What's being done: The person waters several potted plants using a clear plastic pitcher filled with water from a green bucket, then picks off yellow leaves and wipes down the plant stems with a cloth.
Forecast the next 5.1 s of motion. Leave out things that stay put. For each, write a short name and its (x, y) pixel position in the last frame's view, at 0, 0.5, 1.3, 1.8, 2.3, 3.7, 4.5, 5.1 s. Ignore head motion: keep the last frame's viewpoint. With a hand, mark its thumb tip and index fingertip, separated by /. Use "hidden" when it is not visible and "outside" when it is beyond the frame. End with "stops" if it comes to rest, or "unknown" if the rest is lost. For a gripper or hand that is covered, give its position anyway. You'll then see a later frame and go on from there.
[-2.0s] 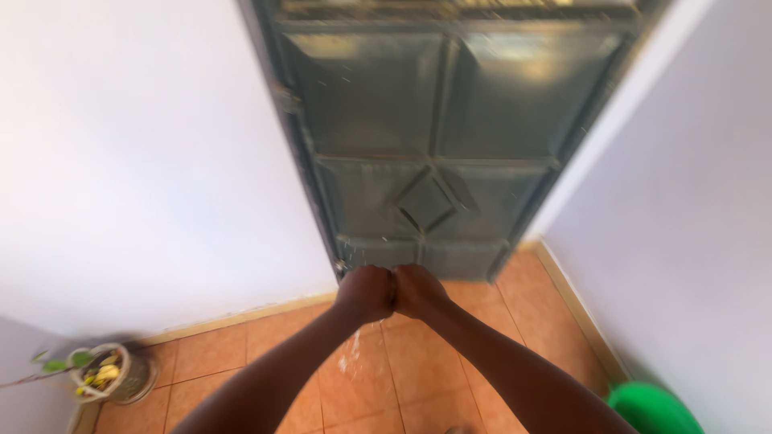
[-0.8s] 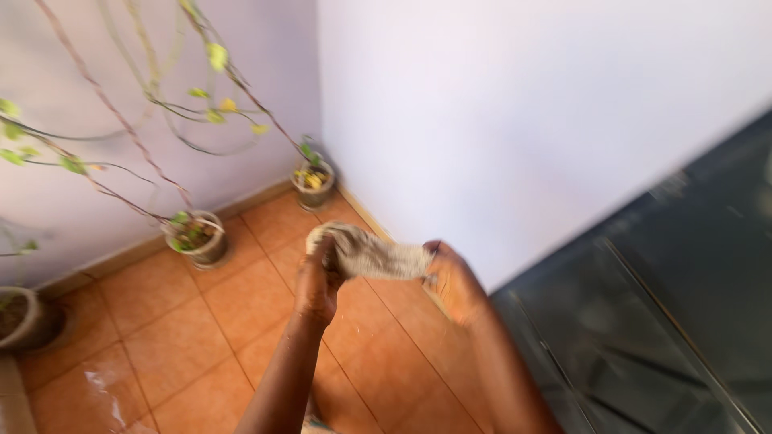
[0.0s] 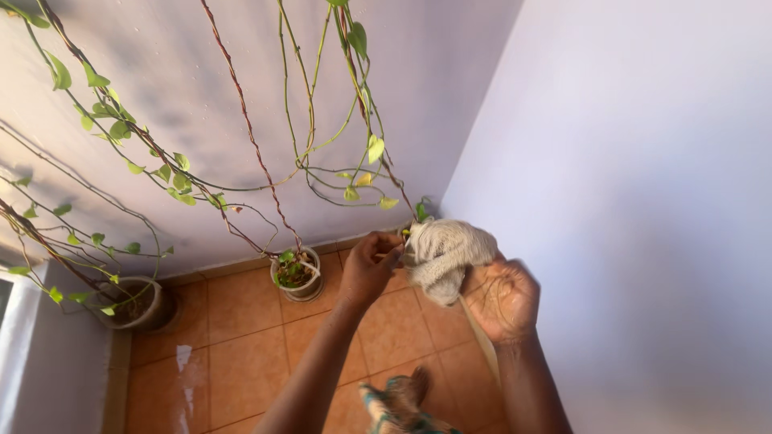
beige cloth: (446, 256) (467, 209) (405, 180) (416, 188) (435, 196) (433, 183) (460, 247) (462, 223)
yellow leaf: (363, 180) (363, 180) (363, 180) (363, 180) (363, 180) (420, 185) (456, 223) (447, 207)
left hand: (399, 257)/(397, 254) (369, 162)/(362, 151) (392, 157)/(392, 155) (330, 173)/(334, 170) (368, 185)/(367, 188) (369, 192)/(378, 190) (392, 211)/(386, 212) (397, 192)/(392, 193)
right hand: (495, 266)/(473, 250) (483, 191)/(464, 189) (410, 172)/(404, 163) (435, 181)/(427, 179) (447, 182)/(441, 183) (424, 182)/(419, 179) (459, 228)/(463, 229) (473, 213)/(469, 213)

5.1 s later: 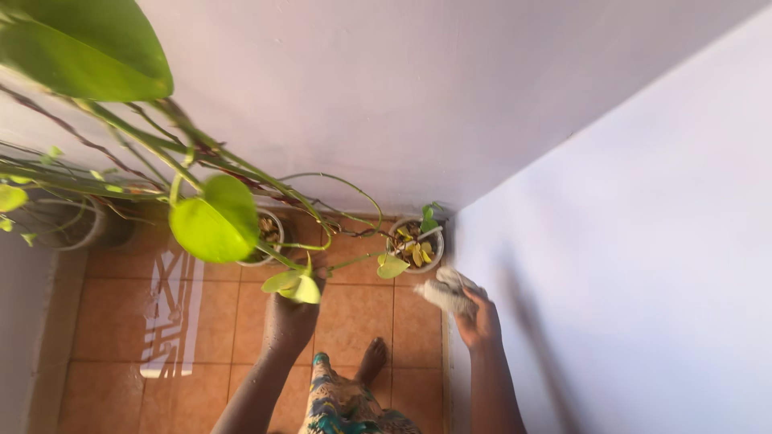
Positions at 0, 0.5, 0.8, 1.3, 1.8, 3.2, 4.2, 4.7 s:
beige cloth: (449, 293) (436, 296) (378, 306) (355, 318) (365, 309) (442, 339) (417, 306) (373, 337)
yellow leaf: (418, 289) (370, 314) stops
left hand: (323, 275)/(322, 264) (306, 288)/(326, 285) (324, 276)/(338, 268) (351, 280)/(364, 278) (331, 297)/(335, 275) (352, 305)/(342, 270) (330, 295)/(327, 285) (348, 315)/(349, 278)
right hand: (470, 287)/(467, 279) (459, 290)/(457, 277) (394, 315)/(394, 287) (347, 300)/(355, 277) (388, 293)/(377, 278) (478, 321)/(451, 310) (435, 287)/(422, 295) (375, 312)/(373, 302)

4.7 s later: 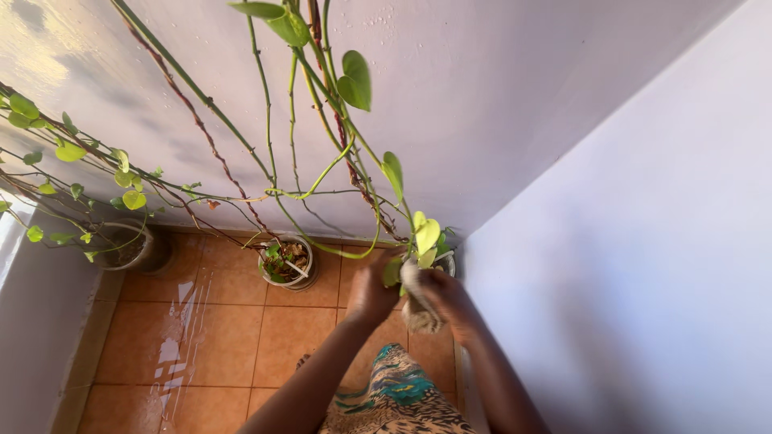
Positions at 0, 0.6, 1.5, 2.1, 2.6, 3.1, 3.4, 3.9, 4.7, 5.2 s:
beige cloth: (419, 301) (412, 284) (422, 242) (484, 209) (392, 198) (434, 205) (424, 220) (437, 217) (426, 219) (419, 126)
left hand: (403, 278)/(405, 249) (389, 268)/(401, 244) (399, 236)/(392, 233) (396, 223)/(395, 212) (389, 222)/(389, 208) (390, 186)/(395, 188) (403, 192)/(400, 189) (381, 179)/(397, 182) (400, 180)/(399, 174) (355, 125)/(361, 119)
right hand: (422, 277)/(416, 278) (419, 267)/(410, 262) (417, 253)/(420, 240) (514, 195)/(485, 181) (387, 187)/(387, 183) (445, 181)/(419, 181) (431, 194)/(411, 187) (467, 186)/(437, 183) (432, 186)/(416, 193) (430, 125)/(421, 86)

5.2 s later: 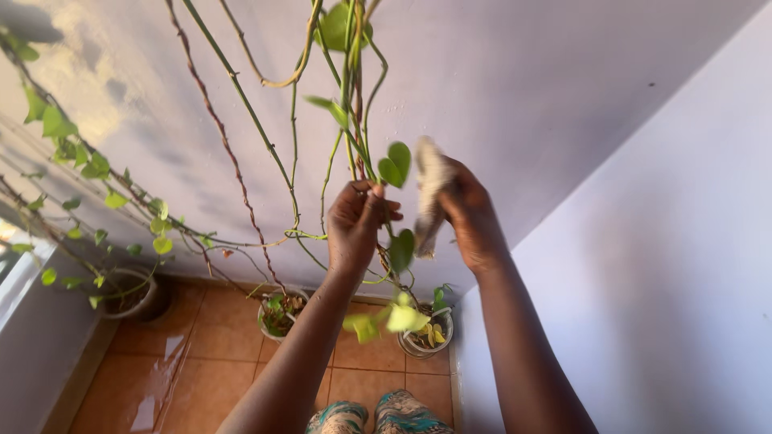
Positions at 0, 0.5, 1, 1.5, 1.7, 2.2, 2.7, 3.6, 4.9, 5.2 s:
beige cloth: (431, 193) (410, 206) (391, 197) (394, 219) (418, 203) (315, 131) (363, 155) (377, 165) (415, 153) (433, 115)
left hand: (379, 191)/(383, 187) (374, 187)/(378, 184) (365, 183)/(372, 186) (355, 174)/(360, 163) (341, 156)/(347, 147) (331, 151)/(320, 128) (340, 173)/(336, 141) (341, 141)/(337, 169) (335, 94)/(322, 68) (336, 74)/(347, 58)
right hand: (439, 192)/(432, 164) (417, 187)/(410, 175) (403, 188)/(394, 184) (396, 217)/(398, 191) (423, 190)/(425, 176) (332, 132)/(322, 103) (362, 157)/(361, 160) (372, 162)/(373, 138) (441, 131)/(430, 123) (476, 62)/(461, 49)

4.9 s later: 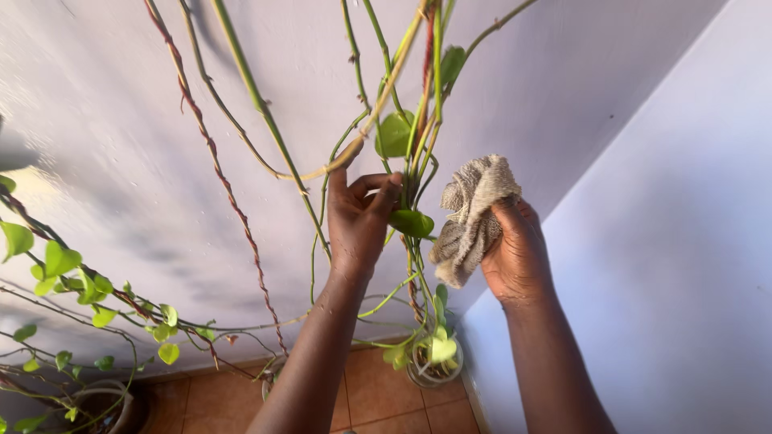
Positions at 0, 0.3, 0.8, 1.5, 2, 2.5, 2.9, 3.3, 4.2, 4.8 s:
beige cloth: (473, 215) (477, 177) (435, 166) (450, 191) (491, 155) (477, 127) (475, 134) (466, 109) outside outside
left hand: (394, 177)/(367, 152) (396, 160)/(395, 142) (419, 159)/(431, 182) (424, 151)/(430, 144) (458, 103)/(439, 74) (450, 112)/(442, 91) (443, 94)/(431, 93) (444, 88)/(445, 84) (468, 69)/outside (447, 44)/outside
right hand: (498, 193)/(478, 185) (515, 132)/(491, 119) (453, 139)/(429, 138) (457, 177)/(442, 160) (528, 117)/(496, 109) (483, 98)/(477, 80) (488, 94)/(476, 86) (472, 92)/(474, 66) outside outside

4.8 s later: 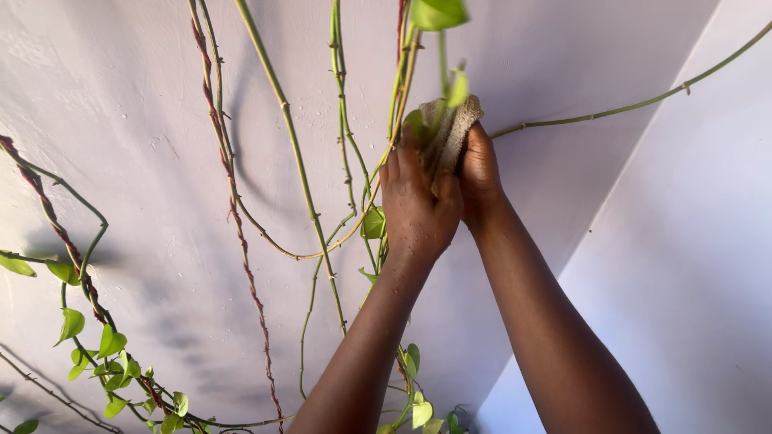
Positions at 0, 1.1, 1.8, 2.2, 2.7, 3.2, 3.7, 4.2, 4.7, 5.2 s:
beige cloth: (451, 136) (478, 139) (499, 156) (501, 149) (551, 66) (523, 75) (500, 88) (514, 101) (543, 19) outside
left hand: (438, 177)/(407, 123) (475, 144)/(447, 105) (487, 112)/(484, 115) (485, 83)/(473, 55) (515, 43)/outside (491, 37)/(486, 11) (485, 55)/(470, 16) (488, 43)/(480, 15) outside/(408, 80) outside
right hand: (459, 110)/(427, 110) (493, 130)/(462, 123) (513, 113)/(506, 101) (526, 111)/(509, 99) (576, 9)/outside (553, 1)/outside (497, 35)/(497, 22) (544, 25)/(526, 8) outside outside

